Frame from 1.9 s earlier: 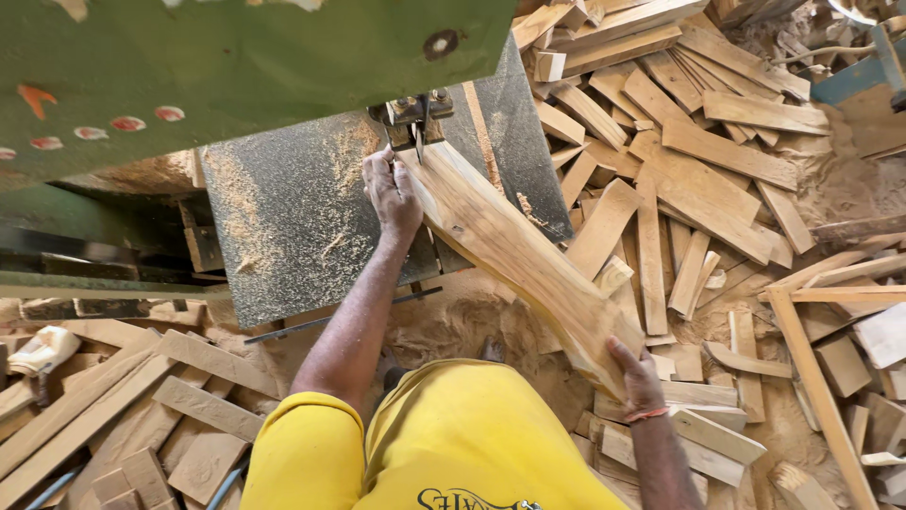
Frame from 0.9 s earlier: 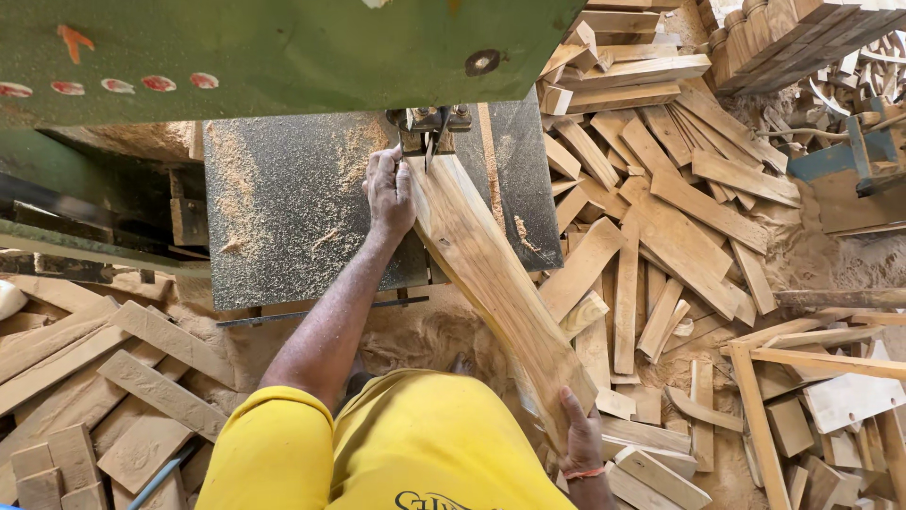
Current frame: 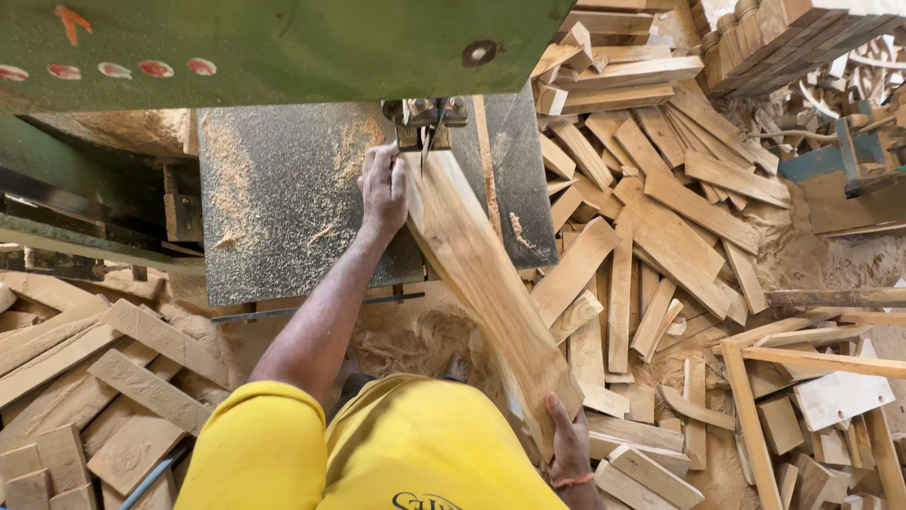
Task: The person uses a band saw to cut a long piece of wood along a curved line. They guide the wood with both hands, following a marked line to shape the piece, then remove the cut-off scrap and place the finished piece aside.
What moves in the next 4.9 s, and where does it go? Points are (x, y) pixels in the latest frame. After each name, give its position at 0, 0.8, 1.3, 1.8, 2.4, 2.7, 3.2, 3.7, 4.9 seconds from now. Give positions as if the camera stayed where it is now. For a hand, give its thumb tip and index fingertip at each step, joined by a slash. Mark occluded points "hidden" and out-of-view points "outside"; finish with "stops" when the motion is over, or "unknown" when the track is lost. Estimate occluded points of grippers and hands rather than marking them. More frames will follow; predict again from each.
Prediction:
long curved wooden plank: (487, 280) (479, 281) (478, 283) (481, 285) (469, 287) (466, 285) (470, 288) (475, 289) (459, 293)
left hand: (397, 159)/(399, 147) (399, 150)/(405, 140) (400, 149)/(407, 139) (400, 156)/(403, 145) (398, 146)/(404, 139) (404, 136)/(403, 138) (397, 154)/(402, 141) (398, 159)/(401, 146) (403, 149)/(403, 142)
right hand: (552, 395)/(553, 381) (531, 397)/(542, 379) (530, 403)/(538, 388) (536, 406)/(543, 392) (513, 406)/(524, 389) (504, 404)/(515, 387) (523, 410)/(535, 392) (524, 409)/(534, 390) (493, 420)/(505, 399)

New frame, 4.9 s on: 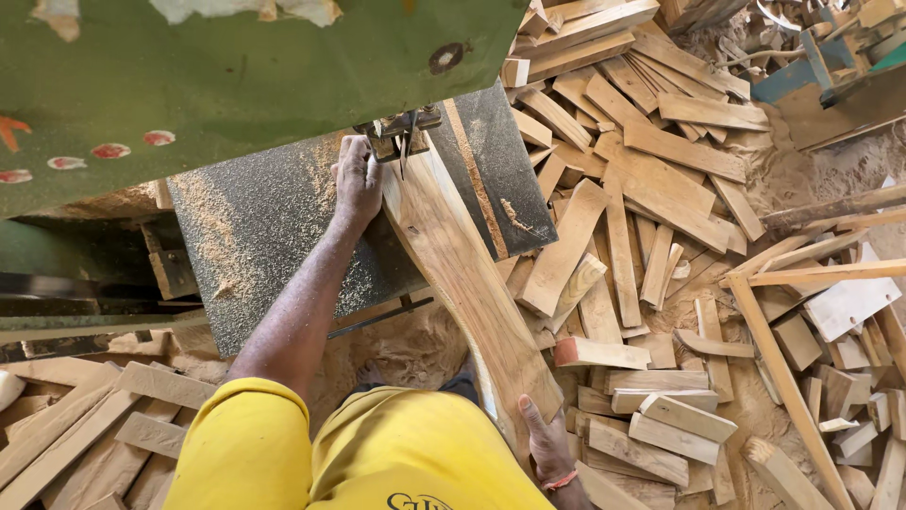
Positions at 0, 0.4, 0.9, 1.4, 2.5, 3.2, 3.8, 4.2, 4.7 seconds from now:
long curved wooden plank: (466, 283) (463, 278) (460, 273) (459, 262) (455, 256) (451, 255) stops
left hand: (379, 151)/(379, 145) (380, 142)/(379, 125) (379, 129)/(384, 121) (436, 267)/(396, 219) (428, 252)/(395, 209) (423, 244)/(395, 207) (417, 243)/(394, 214) (413, 249)/(392, 216) (422, 258)/(395, 219)
right hand: (525, 400)/(531, 377) (519, 398)/(525, 377) (510, 391)/(516, 372) (523, 361)/(516, 341) (505, 347)/(500, 325) (496, 342)/(489, 320) (488, 341)/(482, 320) (487, 349)/(483, 324) (497, 348)/(492, 324)

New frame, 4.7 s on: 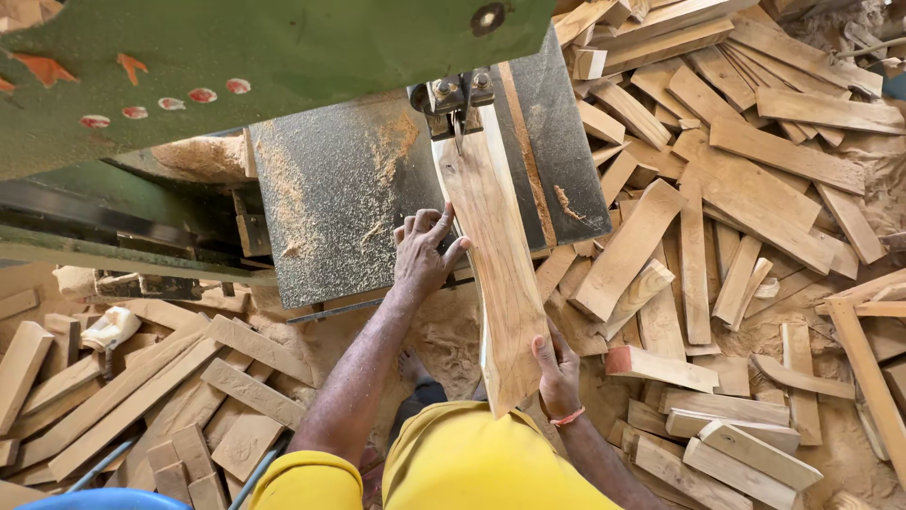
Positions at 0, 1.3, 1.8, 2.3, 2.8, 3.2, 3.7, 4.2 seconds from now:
long curved wooden plank: (495, 245) (498, 247) (499, 244) (497, 231) (495, 235) (494, 231) (490, 227) (487, 225)
right hand: (539, 341)/(537, 316) (542, 337)/(544, 314) (539, 330)/(539, 307) (533, 324)/(539, 296) (531, 320)/(537, 296) (529, 315)/(535, 290) (524, 307)/(531, 284) (521, 302)/(527, 278)

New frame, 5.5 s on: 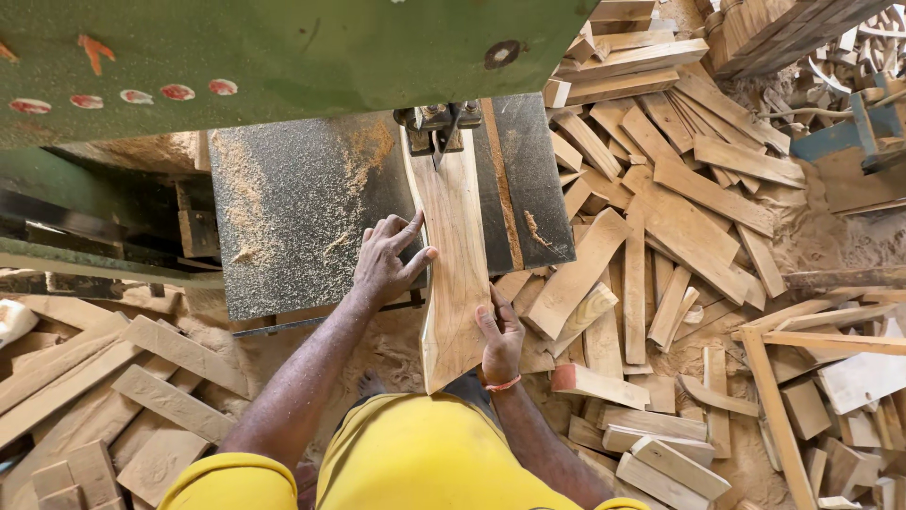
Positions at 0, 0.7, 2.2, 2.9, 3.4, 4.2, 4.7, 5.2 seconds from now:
long curved wooden plank: (454, 234) (451, 230) (448, 226) (447, 222) (450, 218) (448, 211) stops
left hand: (437, 251)/(420, 210) (434, 243)/(418, 209) (430, 243)/(418, 212) (430, 248)/(419, 214) (427, 241)/(418, 213) stops
right hand: (481, 309)/(485, 285) (480, 300)/(483, 277) (484, 280)/(483, 266) (483, 271)/(481, 257) (484, 261)/(483, 249) (483, 250)/(480, 239) (482, 242)/(480, 231) (480, 237)/(479, 227)

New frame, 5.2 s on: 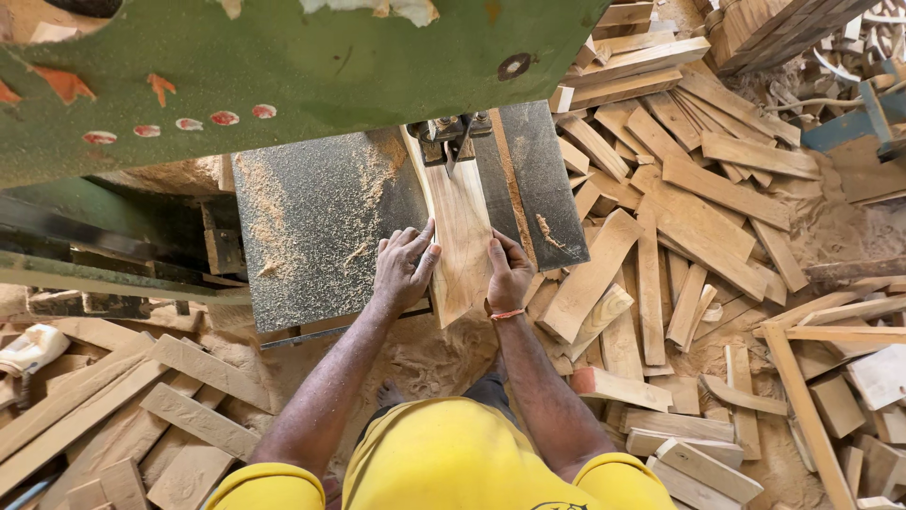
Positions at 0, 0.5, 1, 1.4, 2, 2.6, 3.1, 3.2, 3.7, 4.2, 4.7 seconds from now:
left hand: (438, 247)/(429, 219) (446, 267)/(427, 223) (454, 337)/(426, 249) (455, 326)/(424, 247) (451, 316)/(424, 253) (453, 311)/(426, 248) (458, 303)/(426, 240) (456, 302)/(424, 242) (463, 302)/(429, 242) (465, 296)/(429, 236) (465, 289)/(427, 230)
right hand: (495, 242)/(492, 232) (494, 234)/(493, 226) (495, 227)/(494, 220) (494, 222)/(491, 214) (494, 225)/(490, 220) (495, 217)/(490, 213) (494, 207)/(489, 203) (494, 206)/(489, 204) (497, 206)/(492, 202) (495, 201)/(491, 197) (493, 193)/(488, 188)

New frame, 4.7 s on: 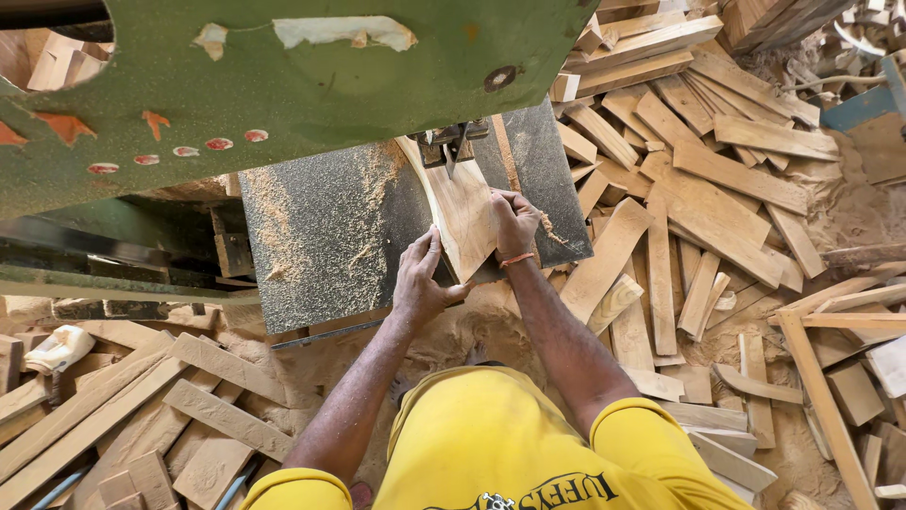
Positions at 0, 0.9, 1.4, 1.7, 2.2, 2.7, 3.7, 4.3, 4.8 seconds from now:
long curved wooden plank: (460, 203) (464, 194) (464, 192) (463, 190) (462, 189) (465, 185) stops
left hand: (470, 285)/(431, 227) (474, 273)/(438, 221) (474, 267)/(436, 216) (476, 260)/(437, 212) (479, 254)/(435, 207) (478, 248)/(434, 201) (482, 242)/(434, 197) (482, 230)/(435, 190) (485, 236)/(440, 198)
right hand: (496, 189)/(491, 184) (497, 172)/(491, 169) (495, 165)/(488, 163) (494, 160)/(487, 158) (492, 153)/(486, 151) (490, 144)/(485, 143) (488, 143)/(483, 144) (484, 127)/(480, 132) (485, 139)/(481, 140)

